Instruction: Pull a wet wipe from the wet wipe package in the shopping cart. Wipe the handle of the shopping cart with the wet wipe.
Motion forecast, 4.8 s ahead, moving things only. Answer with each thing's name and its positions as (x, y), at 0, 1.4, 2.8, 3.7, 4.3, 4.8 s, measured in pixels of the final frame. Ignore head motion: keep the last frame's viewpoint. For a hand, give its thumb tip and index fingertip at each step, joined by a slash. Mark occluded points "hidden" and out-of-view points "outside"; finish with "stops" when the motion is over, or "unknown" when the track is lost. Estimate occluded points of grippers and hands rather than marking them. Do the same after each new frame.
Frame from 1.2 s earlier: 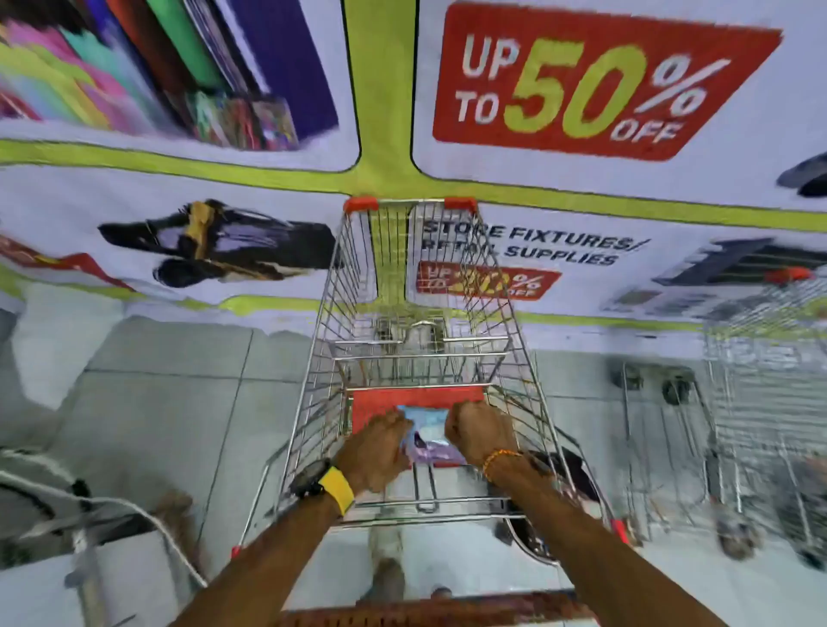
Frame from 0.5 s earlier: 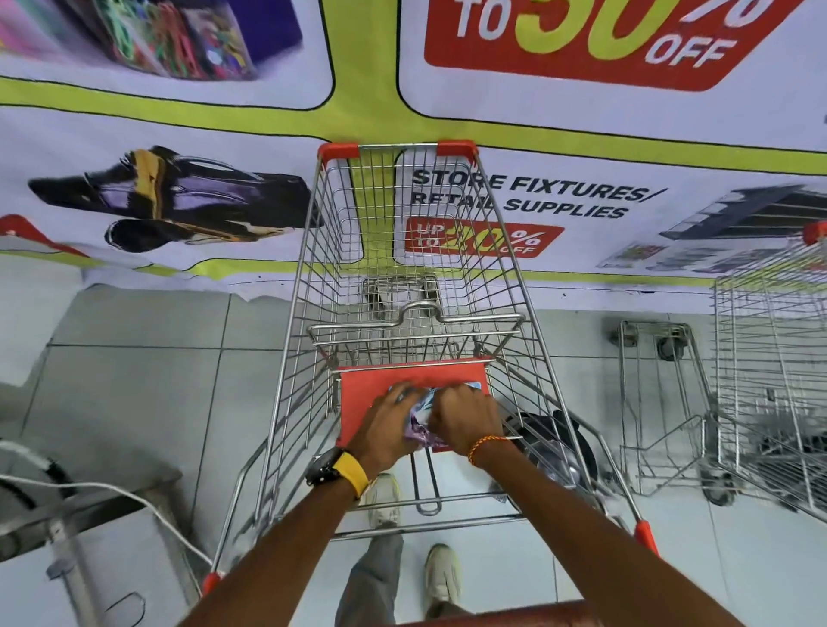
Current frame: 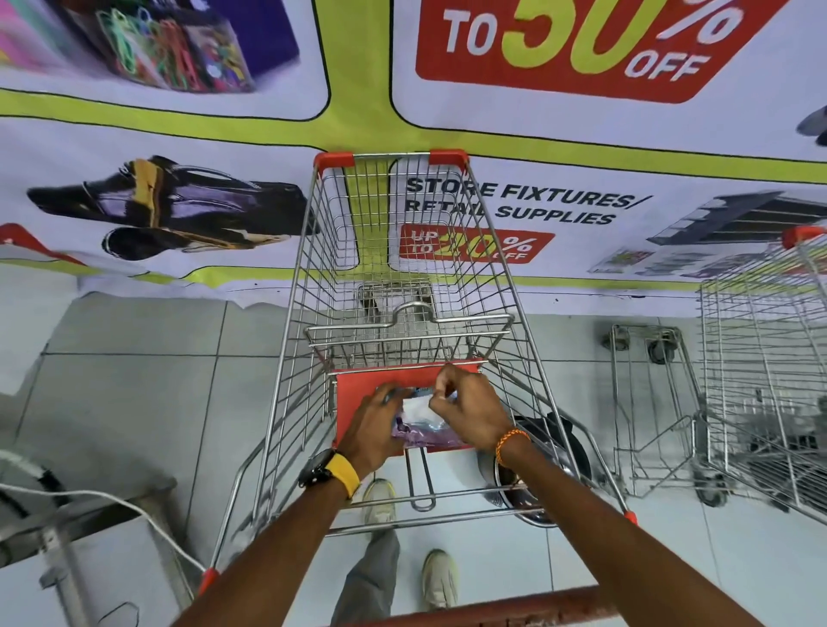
white wet wipe: (421, 411) (472, 581) outside outside outside outside
blue and pink wet wipe package: (424, 419) (413, 448) stops
left hand: (410, 446)/(414, 393) (418, 580)/(420, 552) (205, 594)/(238, 534) (218, 575)/(241, 528) (219, 580)/(245, 534) (217, 586)/(247, 538)
right hand: (434, 402)/(438, 402) (555, 545)/(545, 559) outside/(246, 623) outside/(407, 602) (425, 626)/(424, 598) outside/(382, 609)

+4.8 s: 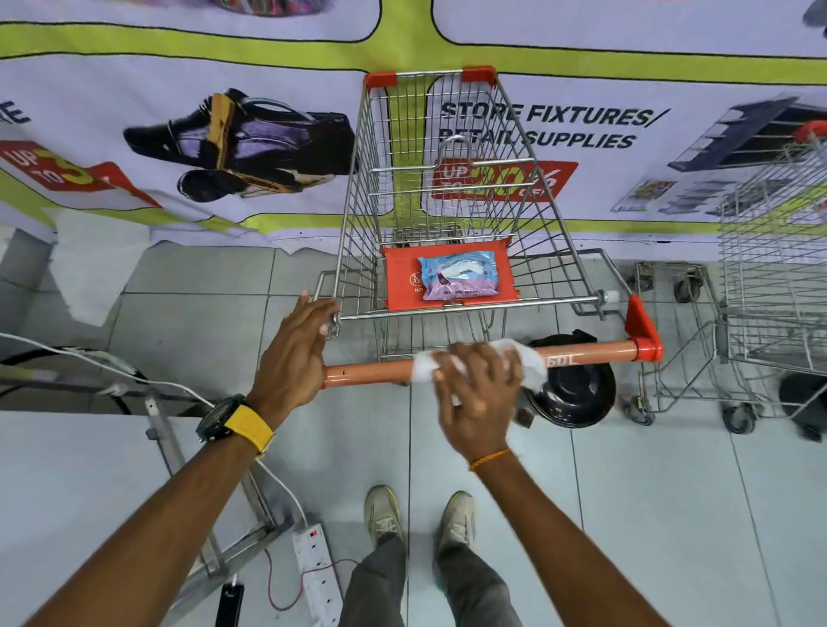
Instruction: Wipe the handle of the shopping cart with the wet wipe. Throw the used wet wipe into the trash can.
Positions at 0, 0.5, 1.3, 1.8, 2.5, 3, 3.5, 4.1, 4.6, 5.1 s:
white wet wipe: (481, 365) (412, 369) (456, 366) (414, 367) (496, 361) (537, 359) (676, 391) (749, 379) (741, 344) (731, 345)
left hand: (319, 323)/(336, 305) (322, 323)/(339, 307) (320, 324)/(337, 307) (324, 319)/(339, 305) (317, 325)/(336, 307) (292, 337)/(323, 301) (365, 340)/(367, 280) (618, 304)/(604, 280) (629, 297)/(613, 272) (642, 291)/(630, 266)
right hand: (441, 363)/(440, 349) (375, 374)/(366, 355) (412, 372)/(409, 354) (380, 377)/(366, 362) (459, 363)/(455, 348) (497, 362)/(490, 346) (701, 408)/(708, 397) (762, 399)/(777, 382) (763, 360)/(744, 353) (737, 357)/(746, 350)

